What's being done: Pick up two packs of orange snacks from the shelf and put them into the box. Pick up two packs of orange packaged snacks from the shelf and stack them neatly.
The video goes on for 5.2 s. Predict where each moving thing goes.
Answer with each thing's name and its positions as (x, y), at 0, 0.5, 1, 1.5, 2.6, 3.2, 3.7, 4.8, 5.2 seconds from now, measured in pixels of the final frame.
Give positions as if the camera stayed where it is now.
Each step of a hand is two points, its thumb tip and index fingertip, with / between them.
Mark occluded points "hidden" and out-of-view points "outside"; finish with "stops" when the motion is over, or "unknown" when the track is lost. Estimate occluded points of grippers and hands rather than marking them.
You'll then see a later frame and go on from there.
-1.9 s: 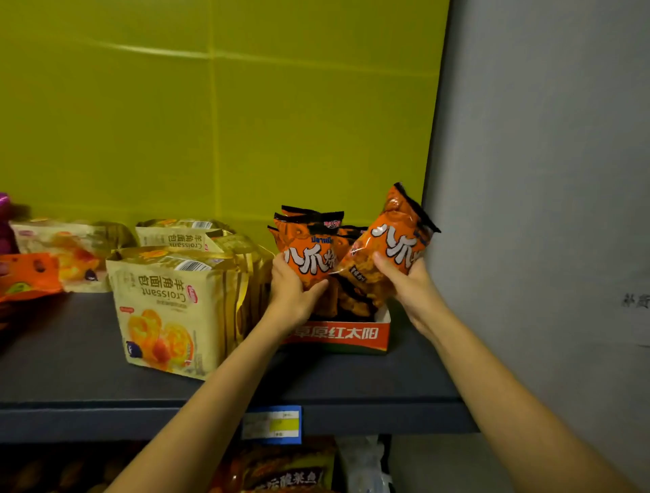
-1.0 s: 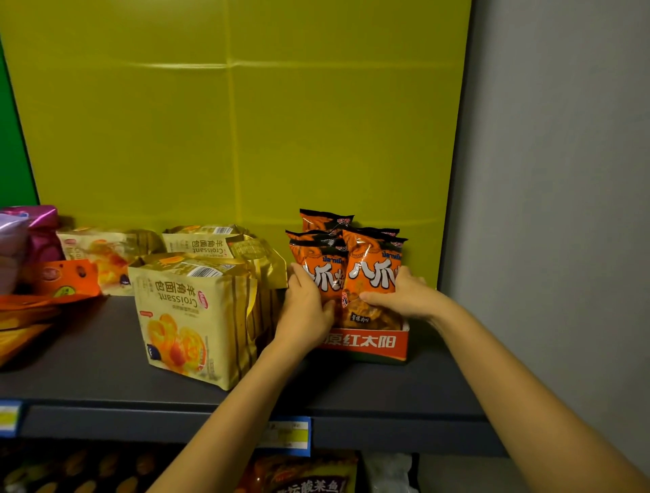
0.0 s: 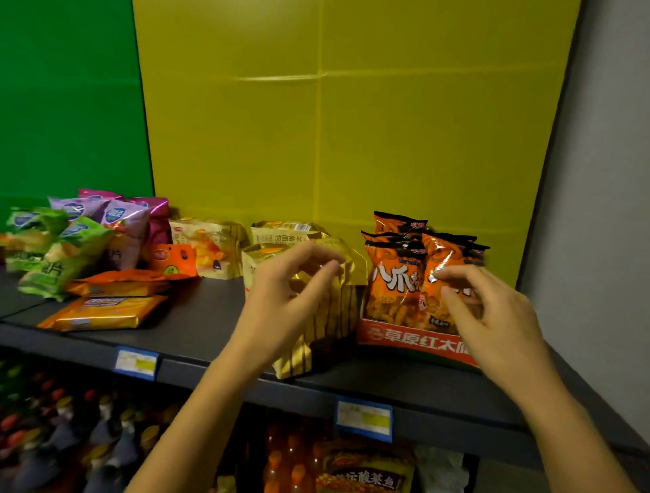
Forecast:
flat orange spicy strip packet: (170, 261) (170, 261) (170, 261) (170, 261) (172, 264) (218, 246) (216, 239) outside outside
flat orange spicy strip packet: (122, 278) (122, 278) (122, 278) (122, 278) (142, 279) (143, 277) (141, 267) outside outside
left hand: (340, 261)/(347, 259) (79, 282)/(95, 287) outside (57, 270)/(58, 276) (125, 275)/(118, 276) (138, 274)/(133, 281) (132, 259)/(129, 244) outside outside
right hand: (442, 286)/(431, 273) (240, 294)/(236, 284) (129, 296)/(128, 290) (173, 254)/(178, 257) (187, 268)/(187, 269) (235, 237)/(246, 233) (237, 230)/(231, 227) outside/(0, 191) outside

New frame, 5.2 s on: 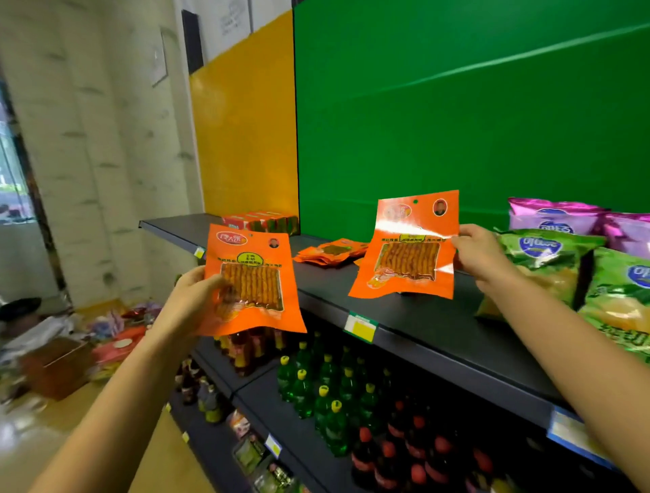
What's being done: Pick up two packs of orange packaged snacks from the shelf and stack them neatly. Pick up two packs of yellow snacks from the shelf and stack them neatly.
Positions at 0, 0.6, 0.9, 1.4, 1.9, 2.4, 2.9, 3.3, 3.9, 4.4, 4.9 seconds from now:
flat orange spicy strip packet: (409, 249) (371, 228) (385, 222) (353, 226) (343, 249) (335, 246) (332, 245) stops
flat orange spicy strip packet: (251, 283) (265, 232) (294, 225) (321, 240) (322, 256) (323, 257) (319, 256) (316, 255) hidden hidden hidden
left hand: (229, 280)/(237, 275) (255, 237)/(260, 234) (288, 229)/(291, 224) (320, 245)/(320, 235) (321, 237)/(330, 246) (322, 236)/(331, 241) (320, 234)/(328, 238) (314, 235)/(323, 239) (306, 225)/(311, 224) (359, 255)/(363, 252) (497, 367)/(497, 360)
right hand: (446, 236)/(439, 232) (391, 219)/(390, 215) (405, 217)/(403, 211) (374, 224)/(366, 220) (359, 244)/(359, 247) (354, 236)/(344, 244) (350, 233)/(337, 239) (349, 238)/(338, 240) (339, 238)/(345, 233) (465, 349)/(474, 338) outside

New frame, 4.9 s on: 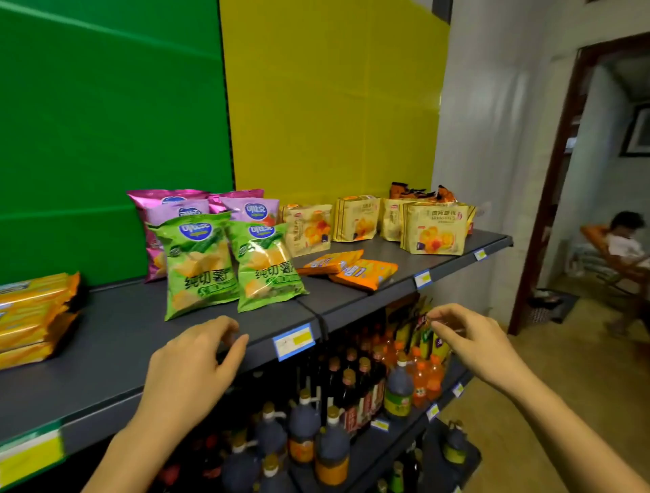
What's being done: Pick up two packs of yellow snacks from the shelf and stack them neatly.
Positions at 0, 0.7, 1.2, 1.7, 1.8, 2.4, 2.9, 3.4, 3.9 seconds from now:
yellow Cal Cheese wafer pack: (330, 263) (330, 263) (337, 259) (330, 256) (328, 256) (346, 242) (295, 250) outside outside
yellow Cal Cheese wafer pack: (364, 273) (364, 273) (365, 275) (368, 269) (367, 270) (389, 254) (357, 230) (216, 308) (60, 233)
left hand: (249, 337)/(242, 333) (338, 258)/(326, 263) (329, 250)/(310, 260) (334, 244)/(288, 254) (329, 247)/(283, 253) (344, 252)/(336, 246) (265, 262)/(269, 253) outside outside
right hand: (429, 324)/(423, 318) (395, 252)/(395, 252) (368, 265)/(368, 265) (367, 262)/(376, 263) (370, 261)/(372, 266) (389, 248)/(382, 245) (361, 225)/(350, 212) (228, 297)/(222, 277) (65, 220)/(91, 221)

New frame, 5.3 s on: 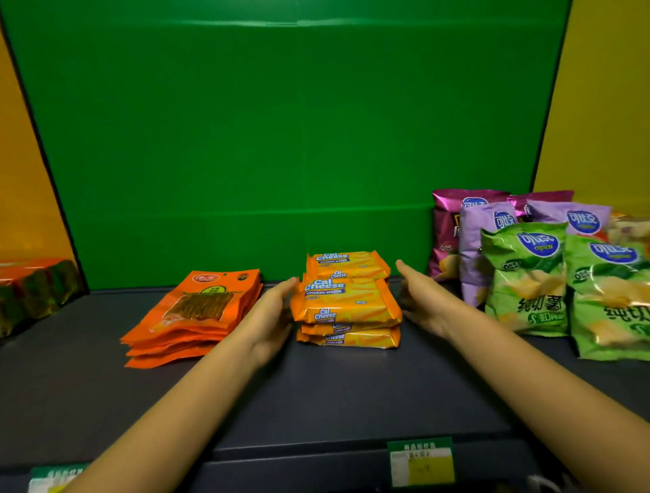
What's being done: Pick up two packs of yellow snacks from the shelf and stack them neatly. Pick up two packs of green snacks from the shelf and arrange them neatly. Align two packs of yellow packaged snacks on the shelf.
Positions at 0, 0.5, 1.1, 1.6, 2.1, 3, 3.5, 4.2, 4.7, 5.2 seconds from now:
green potato chip bag: (526, 278) (526, 278) (526, 278) (526, 278) (526, 278) (517, 280) (511, 278) (516, 283) stops
green potato chip bag: (609, 297) (609, 297) (609, 297) (609, 297) (609, 297) (613, 257) (596, 266) (611, 272) stops
left hand: (302, 283)/(320, 296) (304, 274)/(329, 291) (320, 280)/(340, 290) (315, 280)/(300, 268) (477, 300)/(458, 298) (553, 318)/(508, 297) (550, 317)/(504, 294) (564, 323)/(508, 288) outside/(615, 260) outside
right hand: (392, 259)/(375, 276) (389, 278)/(361, 287) (382, 287)/(364, 296) (414, 280)/(403, 283) (632, 310)/(623, 297) (620, 287)/(639, 259) (608, 296)/(605, 273) (627, 286)/(619, 266) outside outside

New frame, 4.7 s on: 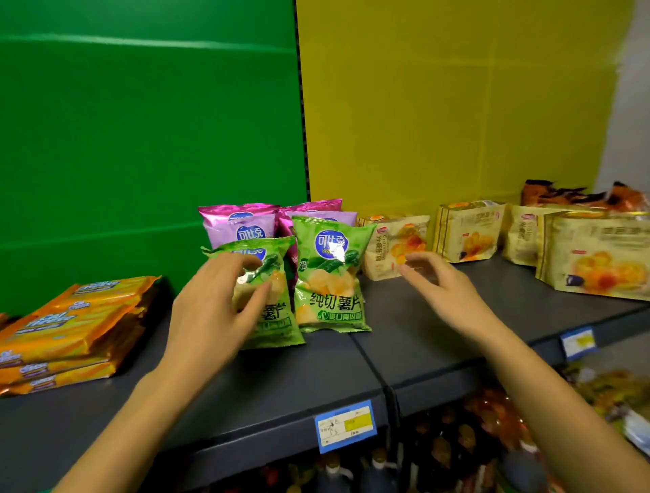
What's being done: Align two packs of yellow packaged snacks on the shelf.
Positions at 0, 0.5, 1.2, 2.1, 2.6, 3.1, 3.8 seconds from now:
pale yellow croissant bag: (599, 254) (599, 254) outside outside outside (564, 230) (513, 235)
pale yellow croissant bag: (524, 235) (524, 235) (524, 235) (553, 245) (512, 224) (415, 263) (412, 256)
left hand: (270, 283)/(260, 270) (502, 286)/(475, 284) (543, 262)/(531, 260) (565, 241)/(566, 207) (535, 223)/(532, 181) (450, 250)/(434, 215) (448, 244)/(435, 212)
right hand: (400, 263)/(400, 252) (632, 262)/(646, 244) (630, 257)/(643, 237) outside outside (564, 239)/(527, 225) (509, 246)/(497, 230)

